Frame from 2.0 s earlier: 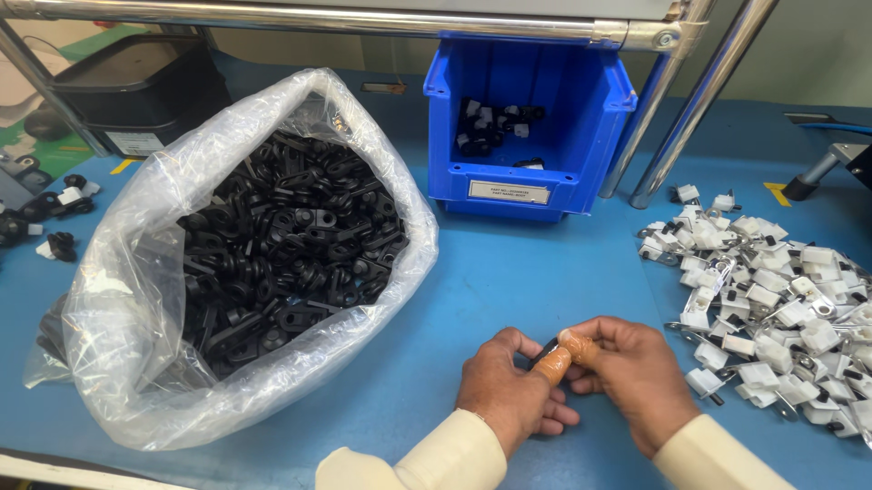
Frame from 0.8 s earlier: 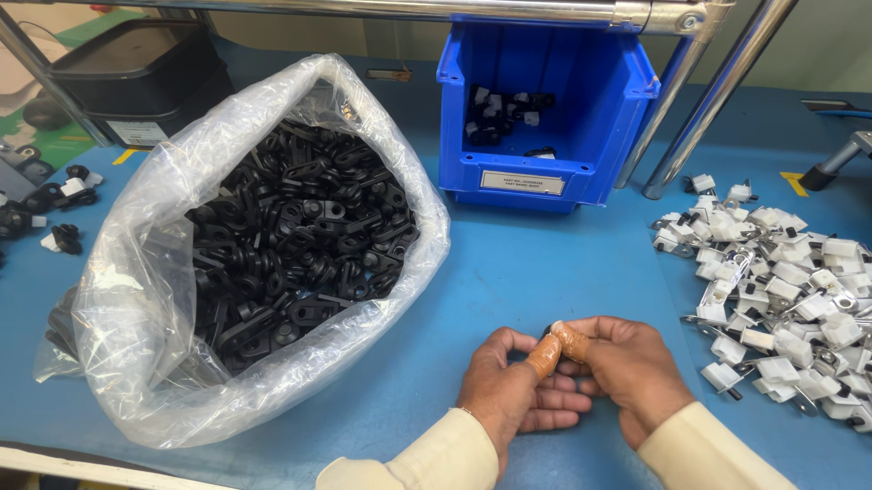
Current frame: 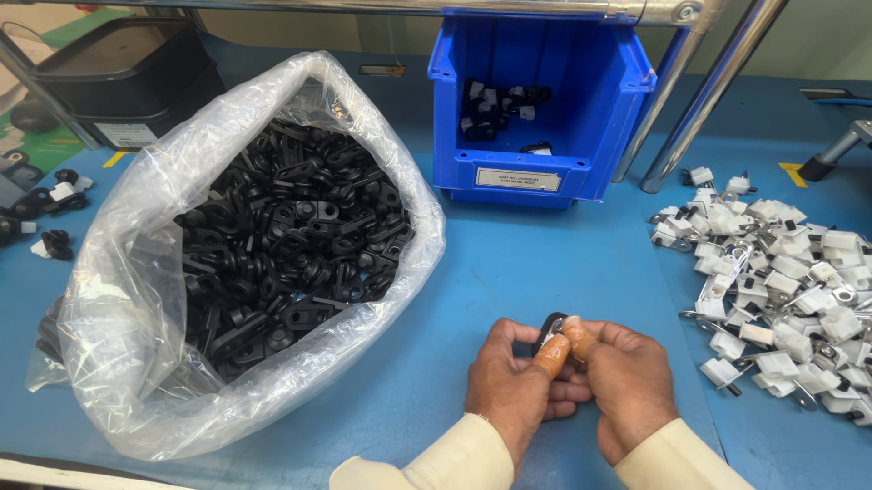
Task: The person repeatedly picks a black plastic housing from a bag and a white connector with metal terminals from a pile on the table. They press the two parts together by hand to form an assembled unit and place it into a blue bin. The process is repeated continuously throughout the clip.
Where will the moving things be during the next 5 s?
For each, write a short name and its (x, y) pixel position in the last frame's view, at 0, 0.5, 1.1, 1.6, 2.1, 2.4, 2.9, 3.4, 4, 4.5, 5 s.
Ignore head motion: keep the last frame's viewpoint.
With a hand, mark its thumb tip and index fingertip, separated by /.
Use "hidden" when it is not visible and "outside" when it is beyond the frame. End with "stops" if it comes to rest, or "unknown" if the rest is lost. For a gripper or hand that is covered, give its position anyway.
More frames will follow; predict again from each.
black housing with white connector assembly: (552, 329) (551, 328) (554, 343) (554, 341) (548, 349) (530, 251) (527, 94) hidden hidden hidden hidden
white connector with metal terminal: (721, 373) (721, 373) (721, 373) (721, 373) (721, 373) (721, 373) (726, 367) (747, 394) (632, 375) (632, 369) (623, 348)
black plastic housing: hidden hidden hidden hidden hidden hidden hidden hidden hidden (414, 216) (535, 342)
left hand: (559, 342)/(547, 341) (552, 330)/(550, 344) (568, 359)/(551, 332) (552, 357)/(547, 343) (547, 367)/(541, 351) (492, 318)/(491, 306) (413, 306)/(417, 300) (330, 240)/(328, 221) (364, 245)/(354, 215) (444, 241)/(419, 209) (536, 343)/(520, 333)
right hand: (576, 324)/(565, 334) (582, 345)/(569, 324) (584, 326)/(571, 330) (598, 306)/(569, 327) (580, 327)/(570, 346) (556, 237)/(542, 247) (704, 364)/(718, 344) (739, 413)/(743, 374) (622, 398)/(630, 359) (624, 385)/(633, 355) (608, 355)/(623, 324)

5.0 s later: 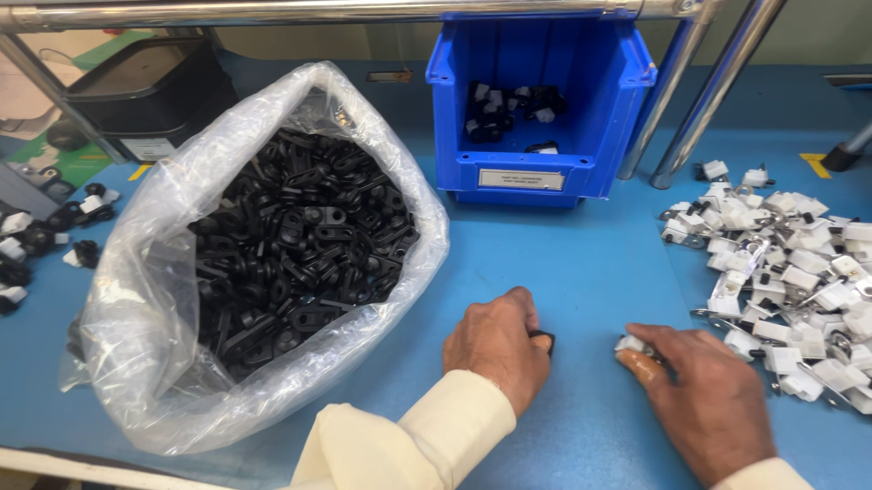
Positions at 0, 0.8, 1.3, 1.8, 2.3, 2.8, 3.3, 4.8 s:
white connector with metal terminal: (631, 346) (598, 348) (599, 352) (629, 339) (596, 361) (594, 369) (590, 354) hidden
black plastic housing: (542, 340) (587, 387) (586, 384) (600, 386) (589, 377) (579, 369) (569, 361) (586, 378)
left hand: (543, 342)/(527, 332) (570, 365)/(544, 361) (559, 359)/(549, 380) (574, 365)/(558, 390) (568, 363)/(561, 386) (571, 368)/(557, 360) (584, 392)/(561, 394) (578, 373)/(569, 361)
right hand: (619, 353)/(634, 322) (590, 358)/(604, 332) (589, 366)/(604, 337) (619, 355)/(630, 324) (582, 376)/(598, 344) (582, 379)/(587, 348) (587, 360)/(582, 335) (572, 339)/(577, 344)

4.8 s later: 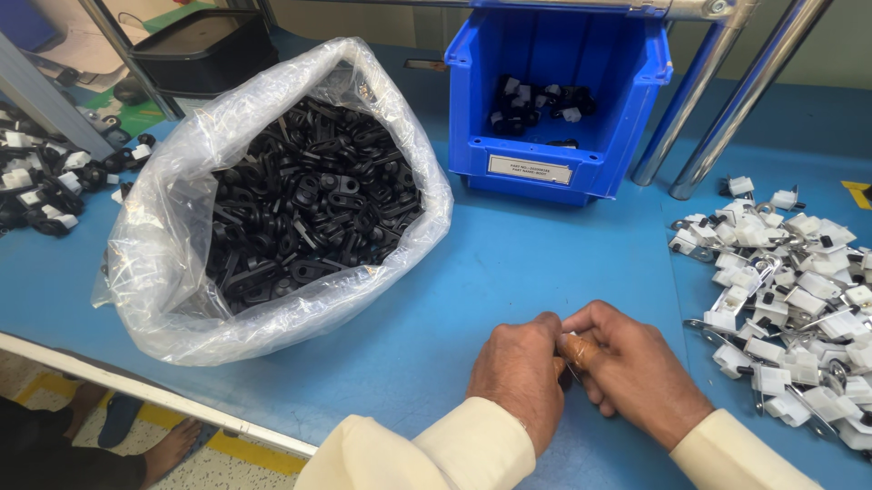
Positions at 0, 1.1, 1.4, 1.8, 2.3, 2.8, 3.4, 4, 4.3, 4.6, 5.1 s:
white connector with metal terminal: hidden (550, 350) (539, 343) (539, 361) (530, 353) (550, 353) (553, 360) (562, 365) (558, 359) (555, 366) (554, 353)
black plastic housing: (565, 373) (542, 350) (537, 339) (525, 359) (518, 349) (544, 346) (541, 354) (549, 358) (545, 356) (543, 358) (566, 357)
left hand: (557, 366)/(550, 354) (571, 371)/(548, 335) (550, 367)/(539, 330) (552, 383)/(546, 340) (551, 372)/(542, 338) (558, 371)/(552, 338) (560, 377)/(554, 351) (570, 382)/(561, 351) (571, 377)/(559, 347) (567, 376)/(554, 345) (575, 359)/(558, 347)
right hand: (558, 334)/(564, 341) (556, 332)/(557, 341) (563, 340)/(555, 361) (557, 349)/(560, 372) (555, 376)/(558, 354) (575, 351)/(565, 367) (577, 354)/(568, 374) (590, 358)/(576, 377) (609, 359)/(587, 381) (620, 345)/(604, 368) (598, 366)/(583, 377)

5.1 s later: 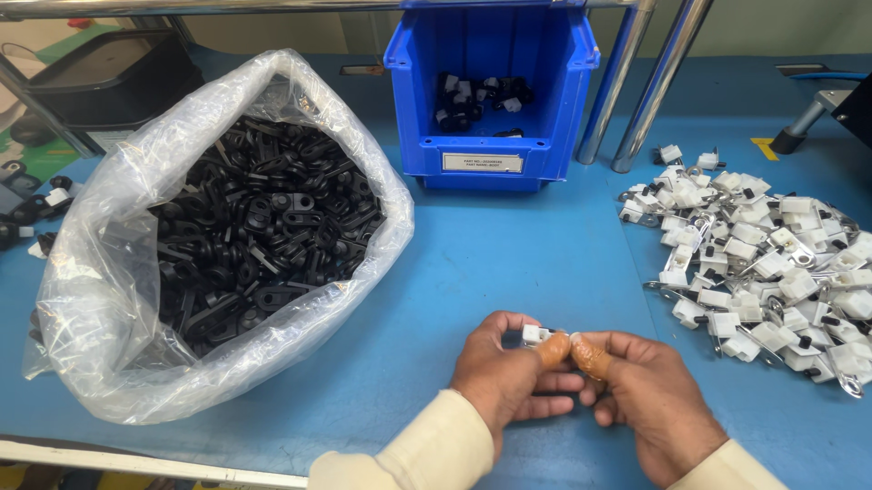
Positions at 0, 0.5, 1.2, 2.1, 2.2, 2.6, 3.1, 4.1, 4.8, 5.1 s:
white connector with metal terminal: (535, 335) (561, 366) (568, 355) (563, 349) (563, 350) (559, 361) (566, 355) hidden (558, 346) (553, 335)
black plastic housing: (548, 336) (570, 351) (571, 360) (570, 344) (570, 345) (558, 356) (565, 351) (577, 350) (544, 351) (543, 337)
left hand: (557, 337)/(539, 329) (546, 355)/(545, 351) (561, 330)/(574, 360) (572, 354)/(554, 348) (576, 354)/(559, 353) (585, 368)/(558, 357) (585, 360)/(550, 356) (576, 349)/(557, 358) (569, 358)/(551, 341) (558, 348)/(546, 327)
right hand: (578, 340)/(566, 353) (582, 326)/(571, 332) (586, 336)/(578, 349) (594, 326)/(584, 347) (597, 321)/(583, 347) (578, 336)/(578, 354) (598, 328)/(586, 344) (595, 353)/(586, 332) (586, 346)/(576, 334) (585, 337)/(576, 325)

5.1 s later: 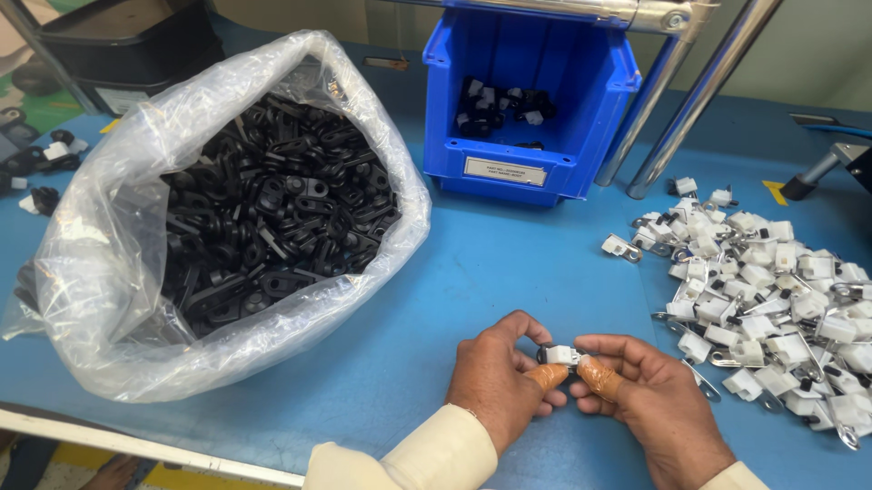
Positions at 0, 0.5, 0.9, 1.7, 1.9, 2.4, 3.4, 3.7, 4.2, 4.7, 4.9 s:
white connector with metal terminal: (560, 355) (551, 348) (552, 361) (500, 143) stops
white connector with metal terminal: (617, 246) (617, 246) (617, 246) (624, 233) (600, 253) (569, 280) (561, 323) (587, 326) (584, 330) (574, 347) (575, 352)
black plastic housing: hidden hidden hidden hidden hidden hidden (530, 367) (529, 365) (530, 365) (565, 378) (565, 378)
left hand: (561, 369)/(550, 346) (551, 358)/(545, 337) (540, 379)/(540, 360) (341, 224)/(339, 215) (332, 185)/(329, 161) (354, 183)/(332, 148) (525, 349)/(500, 338) (519, 358)/(516, 342) (523, 356)/(504, 351) (552, 362)/(534, 368) (547, 368)/(525, 374)
right hand: (586, 360)/(577, 347) (571, 367)/(562, 346) (569, 375)/(561, 356) (609, 246)/(632, 225) (593, 261)/(606, 240) (564, 290)/(571, 266) (552, 336)/(562, 305) (581, 344)/(595, 305) (572, 341)/(584, 314) (572, 359)/(574, 336) (570, 366)/(579, 338)

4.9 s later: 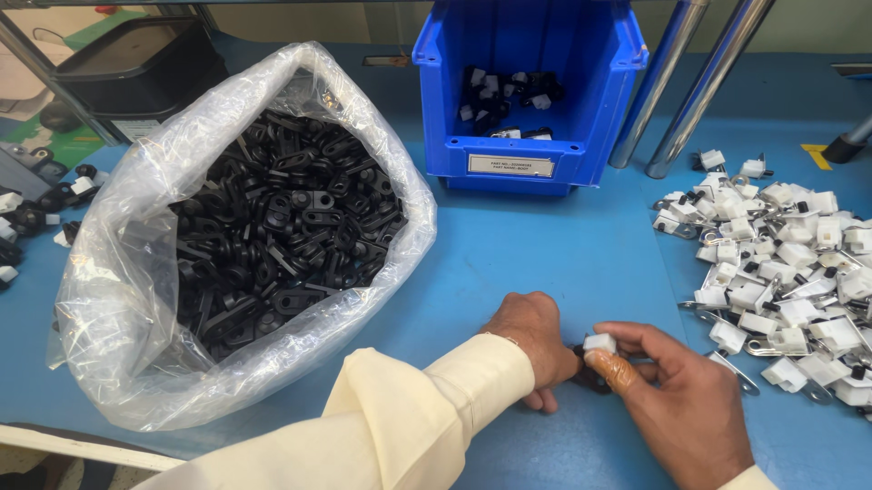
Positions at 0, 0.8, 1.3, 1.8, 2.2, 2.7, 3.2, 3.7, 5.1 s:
white connector with metal terminal: (599, 346) (585, 353) (579, 338) (574, 328) (568, 332) (572, 348) (565, 333) hidden (539, 335)
black plastic housing: (590, 373) (575, 357) (565, 347) (579, 362) (571, 367) (564, 361) (554, 338) (567, 354) (526, 344)
left hand: (571, 363)/(548, 371) (574, 360)/(546, 339) (582, 372)/(558, 375) (572, 342)/(562, 367) (567, 348)/(553, 359) (565, 371)/(561, 344) (556, 355)/(543, 354) (575, 341)/(564, 367) (550, 353)/(541, 323)
right hand: (596, 360)/(604, 329) (571, 363)/(576, 332) (579, 343)/(579, 318) (580, 334)/(569, 317) (571, 335)/(564, 312) (566, 327)/(569, 337) (570, 324)/(569, 337) (569, 321)/(570, 336) (576, 341)/(569, 341)

